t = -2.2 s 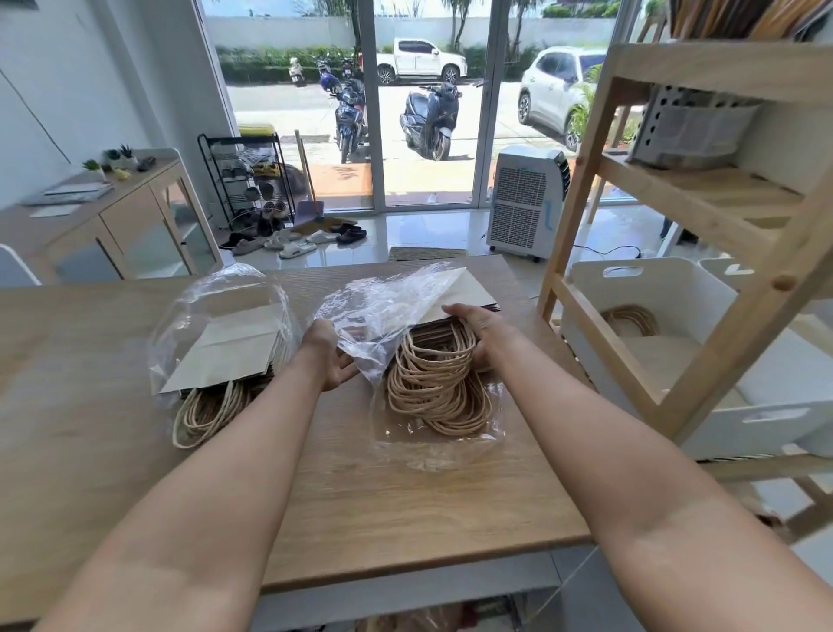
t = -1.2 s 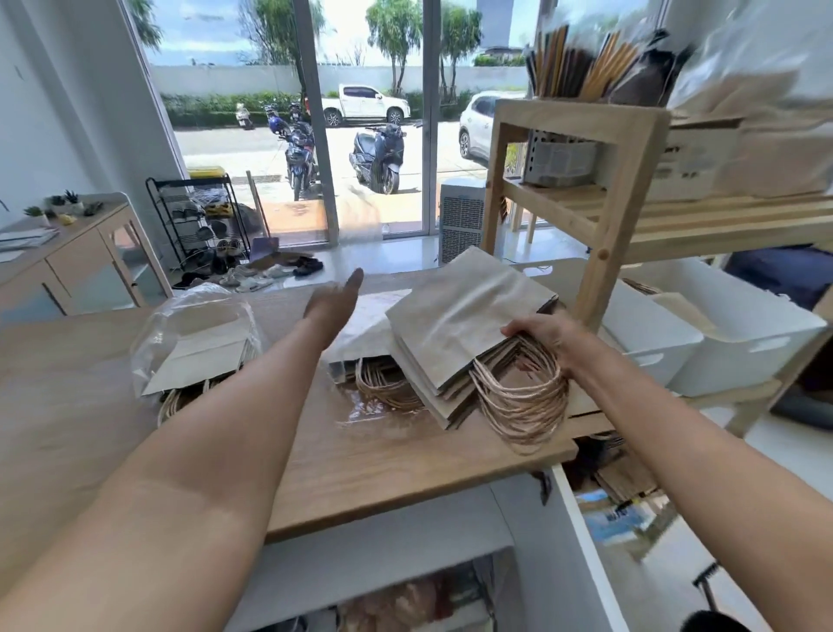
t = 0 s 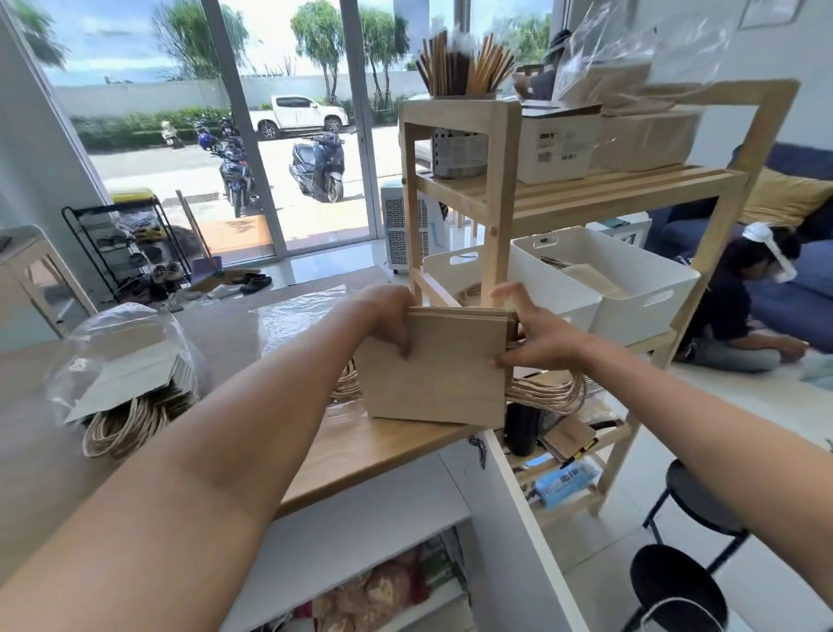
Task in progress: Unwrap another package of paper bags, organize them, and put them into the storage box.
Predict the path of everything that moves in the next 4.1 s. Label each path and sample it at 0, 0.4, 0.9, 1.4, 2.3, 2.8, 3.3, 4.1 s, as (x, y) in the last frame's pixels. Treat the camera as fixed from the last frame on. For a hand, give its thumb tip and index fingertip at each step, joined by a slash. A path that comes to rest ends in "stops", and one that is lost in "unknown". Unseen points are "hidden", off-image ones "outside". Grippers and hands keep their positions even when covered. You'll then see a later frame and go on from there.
stack of brown paper bags: (436, 365) (417, 364) (290, 392) (282, 397) (283, 403) (286, 407) (277, 400) (265, 350)
left hand: (414, 352)/(409, 322) (387, 352)/(384, 320) (268, 388)/(259, 354) (268, 403)/(255, 332) (279, 400)/(245, 355) (279, 406)/(242, 360) (270, 402)/(233, 371) (245, 376)/(224, 370)
right hand: (495, 363)/(492, 299) (481, 351)/(470, 315) (354, 380)/(348, 334) (298, 362)/(308, 287) (312, 338)/(325, 353) (310, 328)/(326, 354) (342, 267)/(332, 315) (309, 319)/(318, 277)

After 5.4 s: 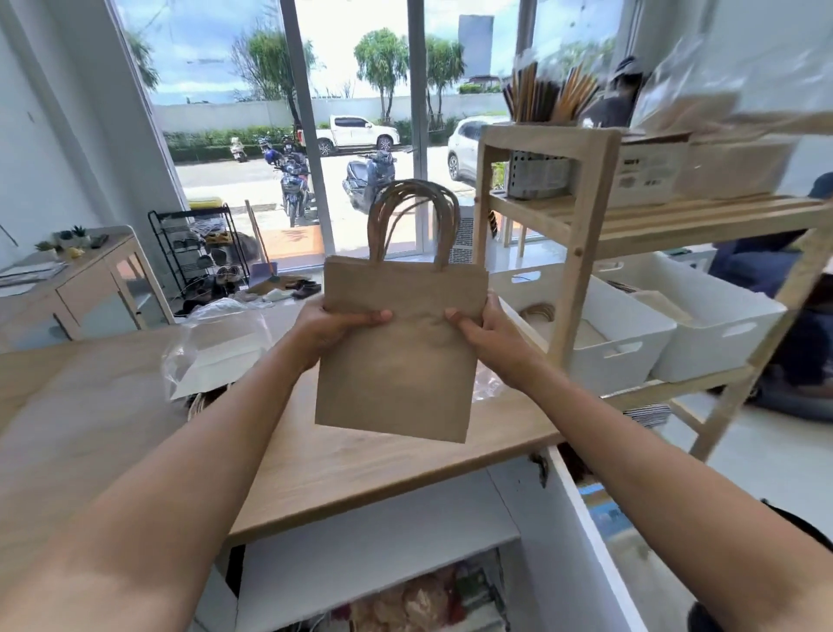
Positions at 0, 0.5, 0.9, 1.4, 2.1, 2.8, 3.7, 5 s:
stack of brown paper bags: (400, 347) (595, 377) (699, 421) (733, 368) (684, 318) (635, 289) (581, 314) (565, 320)
white plastic storage box: (586, 326) (586, 326) (586, 326) (586, 326) (586, 326) (602, 337) (591, 331) (586, 329)
left hand: (387, 315)/(370, 300) (589, 339)/(570, 322) (720, 366)/(676, 350) (727, 307)/(692, 330) (622, 261)/(614, 301) (568, 317)/(537, 312) stops
right hand: (446, 310)/(460, 297) (675, 347)/(698, 336) (802, 395)/(814, 398) (796, 332)/(790, 346) (728, 296)/(712, 293) (673, 269)/(663, 272) (605, 306)/(593, 304) (586, 345)/(576, 315)

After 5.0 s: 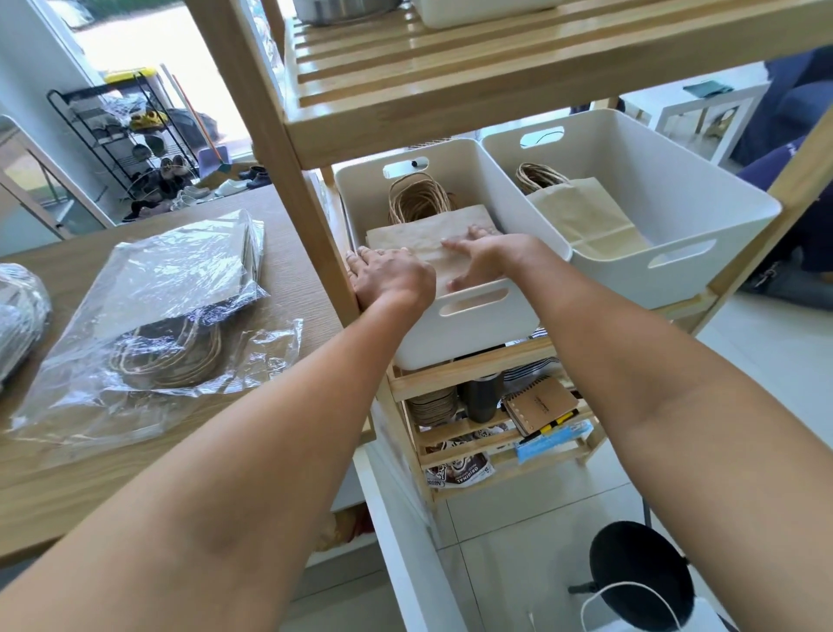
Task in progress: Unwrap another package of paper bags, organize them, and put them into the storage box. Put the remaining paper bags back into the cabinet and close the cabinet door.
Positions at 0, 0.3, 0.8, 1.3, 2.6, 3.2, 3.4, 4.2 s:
clear plastic package of large paper bags: (169, 313) (169, 313) (169, 313) (169, 313) (195, 307) (137, 363) (95, 422) outside
left hand: (397, 254)/(366, 250) (428, 248)/(397, 235) (427, 391)/(434, 333) (58, 352)/(91, 329) (129, 302)/(129, 315) (57, 354)/(68, 361) (12, 403)/(12, 414) outside
right hand: (443, 284)/(447, 233) (466, 255)/(472, 205) (492, 364)/(529, 302) (222, 376)/(250, 368) (210, 267)/(268, 289) (159, 342)/(150, 349) (91, 422)/(62, 436) outside

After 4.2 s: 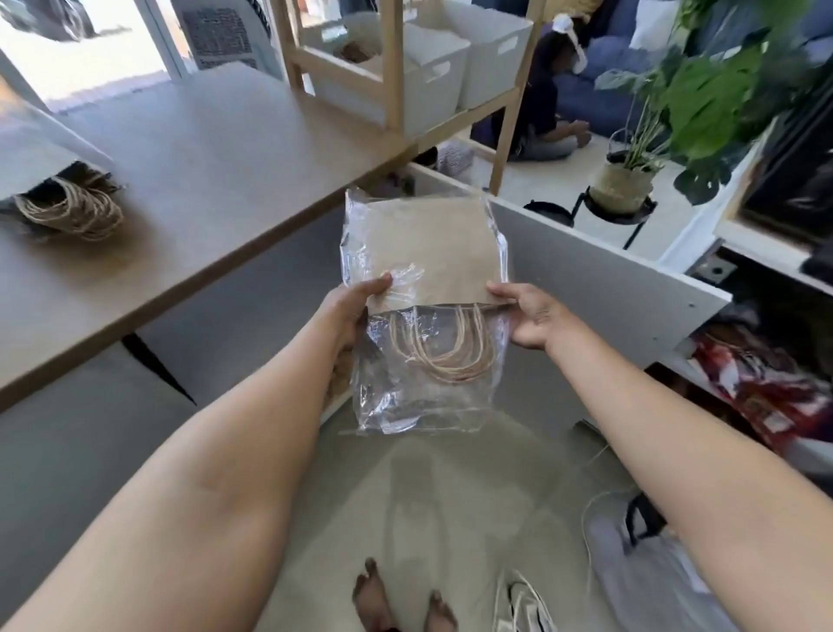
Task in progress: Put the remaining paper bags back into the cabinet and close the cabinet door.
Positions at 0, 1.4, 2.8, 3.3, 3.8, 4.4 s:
clear plastic package of large paper bags: (423, 302) (259, 357) hidden (247, 335) stops
clear plastic package of small paper bags: (46, 169) (46, 169) (46, 169) (46, 169) (46, 169) (57, 197)
left hand: (396, 281)/(393, 284) (218, 344)/(212, 358) unknown
right hand: (483, 288)/(472, 287) (285, 324)/(283, 330) (283, 281)/(294, 269) (210, 173)/(222, 177) (116, 120)/(137, 146) (66, 152)/(66, 156)

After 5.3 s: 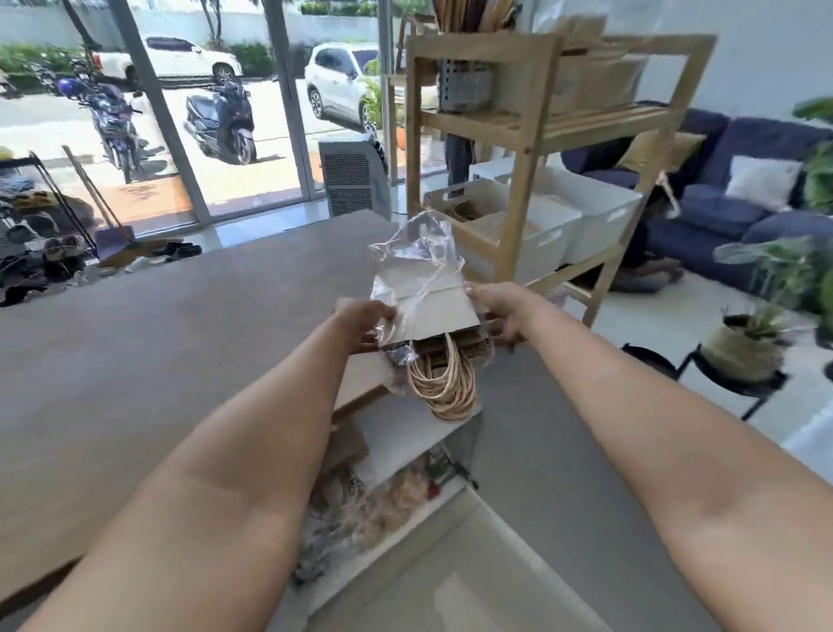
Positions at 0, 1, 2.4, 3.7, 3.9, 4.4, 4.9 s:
clear plastic package of small paper bags: (427, 306) (497, 461) (436, 406) stops
white cabinet door: (612, 456) (612, 456) (612, 456) (680, 488) (672, 494) (588, 549) (442, 536)
left hand: (401, 314)/(386, 316) (470, 463)/(462, 465) (413, 406)/(412, 406) (393, 385)/(360, 366) (394, 384)/(362, 367) (381, 388)/(367, 368) (355, 393)/(327, 370)
right hand: (459, 294)/(453, 303) (521, 439)/(524, 455) (457, 392)/(454, 384) (578, 397)/(607, 358) (577, 400)/(602, 366) (557, 400)/(570, 399) (498, 394)/(498, 404)

